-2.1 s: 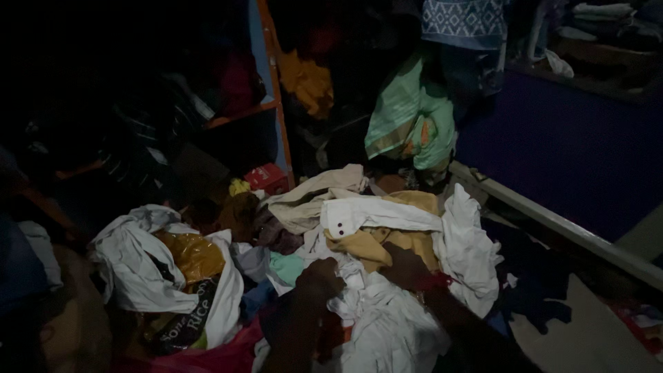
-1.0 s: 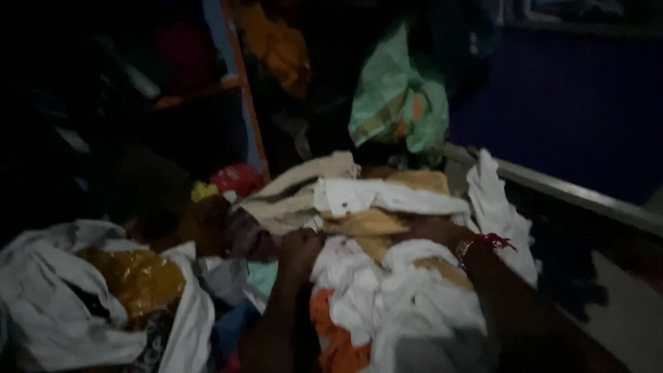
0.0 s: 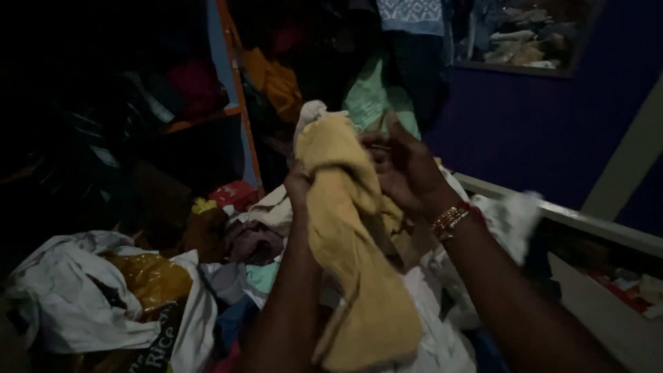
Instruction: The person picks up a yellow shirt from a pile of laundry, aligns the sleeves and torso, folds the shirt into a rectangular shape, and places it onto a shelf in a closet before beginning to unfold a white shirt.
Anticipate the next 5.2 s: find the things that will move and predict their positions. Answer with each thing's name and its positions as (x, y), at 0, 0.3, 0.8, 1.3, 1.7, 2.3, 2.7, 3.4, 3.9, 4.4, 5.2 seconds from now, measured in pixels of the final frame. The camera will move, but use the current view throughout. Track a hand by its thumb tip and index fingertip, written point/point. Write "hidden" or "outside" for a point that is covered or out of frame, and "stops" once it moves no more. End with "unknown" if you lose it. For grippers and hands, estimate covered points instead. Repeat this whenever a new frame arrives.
yellow shirt: (350, 223) (341, 243) (337, 248) (349, 252) (358, 246) (363, 250) (359, 256) (352, 249) (346, 220) (345, 212) (322, 225)
white shirt with dark cuff buttons: (497, 228) (485, 279) stops
left hand: (310, 153)/(332, 151) (288, 198)/(301, 194) (288, 212)/(282, 207) (300, 234)/(310, 233) (266, 242)/(254, 253) (340, 238)/(316, 213) (313, 261)/(315, 262) (383, 220)/(363, 226) (312, 203)/(321, 213) (291, 218)/(278, 228) (286, 198)/(279, 205)
right hand: (384, 134)/(364, 145) (371, 216)/(378, 206) (373, 234)/(384, 217) (374, 213)/(383, 210) (417, 170)/(415, 178) (388, 174)/(390, 173) (384, 236)/(405, 209) (381, 172)/(374, 178) (399, 200)/(403, 191) (433, 172)/(445, 156) (382, 208)/(384, 214)

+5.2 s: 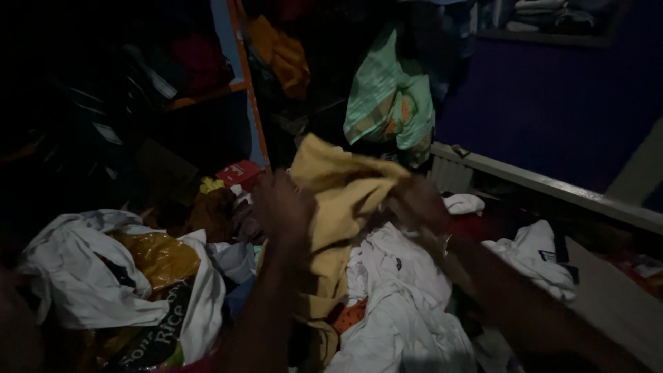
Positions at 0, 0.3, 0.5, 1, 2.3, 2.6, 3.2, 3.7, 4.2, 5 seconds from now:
yellow shirt: (331, 202) (348, 201) (357, 180) (361, 192) (404, 247) (405, 237) (383, 237) (400, 249) (393, 252) (376, 240)
left hand: (295, 174)/(288, 181) (389, 187)/(373, 188) (369, 199)/(351, 191) (337, 142)/(360, 150) (403, 163)/(401, 155) (387, 173)/(374, 138) (325, 144)/(328, 141) (391, 141)/(378, 125) (379, 170)/(353, 168) (297, 185)/(308, 194)
right hand: (392, 186)/(394, 193) (400, 140)/(400, 150) (406, 154)/(405, 166) (406, 164)/(415, 159) (411, 178)/(401, 157) (436, 168)/(413, 153) (395, 190)/(396, 195) (386, 194)/(379, 182) (401, 208)/(384, 187) (341, 299)/(320, 271)

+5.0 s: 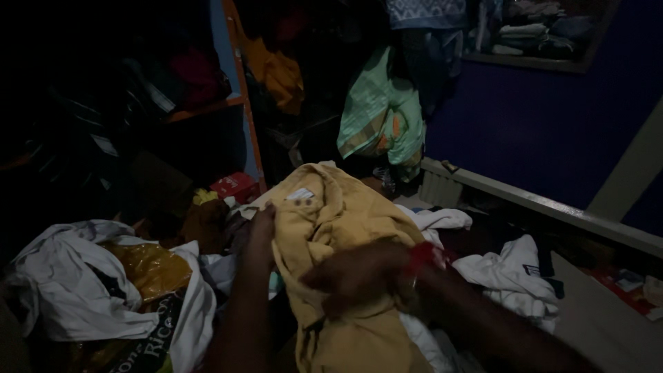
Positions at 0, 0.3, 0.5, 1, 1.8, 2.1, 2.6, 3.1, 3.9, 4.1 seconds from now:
yellow shirt: (352, 249) (345, 270) (349, 272) (397, 167) (358, 275) (394, 194) (416, 184) (392, 141) (332, 239) (327, 240)
left hand: (272, 201)/(284, 209) (275, 214)/(291, 219) (283, 213)/(277, 212) (279, 99)/(267, 89) (344, 203)/(316, 176) (367, 230)/(358, 223) (394, 229)/(376, 243) (318, 161)/(325, 155) (226, 237)/(236, 243) (221, 231)/(229, 228)
right hand: (320, 308)/(298, 283) (365, 249)/(369, 227) (379, 238)/(384, 218) (428, 162)/(431, 151) (358, 238)/(356, 211) (396, 140)/(403, 121) (427, 127)/(451, 100) (378, 182)/(378, 154) (360, 240)/(362, 233) (352, 233)/(354, 233)

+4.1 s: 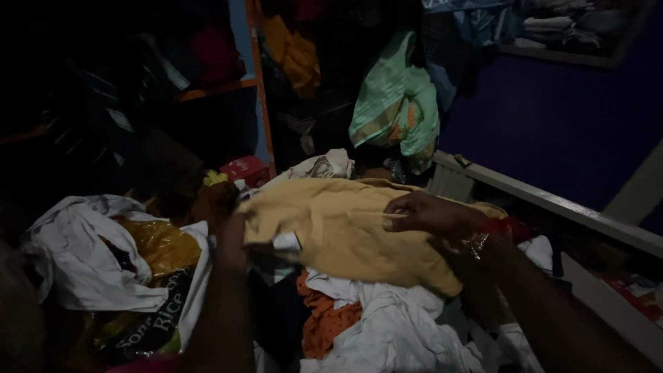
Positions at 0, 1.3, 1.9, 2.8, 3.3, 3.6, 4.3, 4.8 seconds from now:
yellow shirt: (352, 230) (358, 220) (349, 253) (363, 223) (342, 217) (346, 224) (365, 239) (355, 237)
left hand: (248, 208)/(255, 207) (261, 186)/(251, 182) (343, 229)/(347, 219) (323, 205)/(323, 205) (292, 196)/(298, 196) (258, 198)/(266, 197) (266, 209)/(261, 206) (250, 257)/(250, 265)
right hand: (380, 226)/(382, 227) (325, 269)/(315, 235) (377, 292)/(381, 270) (462, 261)/(462, 250) (439, 218)/(438, 213) (440, 236)/(434, 246) (466, 238)/(469, 240) (492, 265)/(502, 267)

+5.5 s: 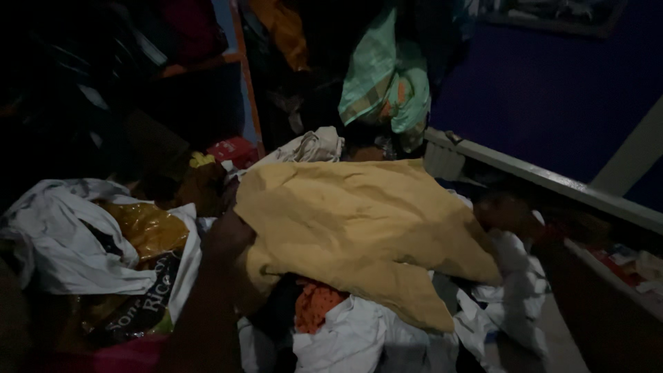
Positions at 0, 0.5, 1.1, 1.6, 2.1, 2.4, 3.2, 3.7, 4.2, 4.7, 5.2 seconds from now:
left hand: (251, 214)/(249, 218) (247, 195)/(244, 199) (238, 177)/(230, 179) (258, 212)/(260, 200) (244, 217)/(240, 216) (229, 214)/(236, 219) (248, 205)/(250, 196) (277, 204)/(276, 221) (313, 204)/(300, 222) (310, 200)/(297, 214) (279, 220)/(276, 262)
right hand: (469, 209)/(480, 220) (349, 274)/(364, 273) (388, 234)/(383, 223) (441, 213)/(432, 203) (455, 190)/(450, 178) (464, 189)/(456, 187) (458, 196)/(446, 199) (464, 197)/(453, 210) (453, 210)/(464, 209) (357, 248)/(354, 225) (356, 251)/(350, 239)

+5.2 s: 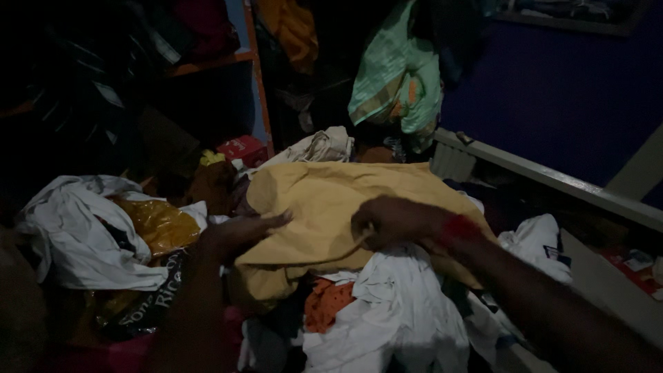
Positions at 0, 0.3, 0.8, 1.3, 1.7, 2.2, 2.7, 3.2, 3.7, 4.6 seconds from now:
yellow shirt: (352, 216) (368, 215) (380, 222) (370, 213) (348, 218) (360, 227) (368, 228) (359, 231) (361, 230) (364, 222)
left hand: (288, 214)/(283, 256) (279, 221)/(276, 233) (306, 206)/(299, 232) (241, 233)/(248, 247) (248, 217)/(245, 218) (271, 220)/(268, 223) (243, 182)/(230, 175) (268, 196)/(282, 207) (257, 148)/(280, 145) (273, 184)/(273, 176)
right hand: (364, 247)/(357, 235) (321, 269)/(308, 236) (274, 289)/(254, 272) (327, 204)/(332, 205) (450, 229)/(452, 226) (453, 211)/(469, 217) (494, 227)/(491, 232) (444, 201)/(444, 195) (417, 205)/(414, 185) (461, 231)/(452, 208)

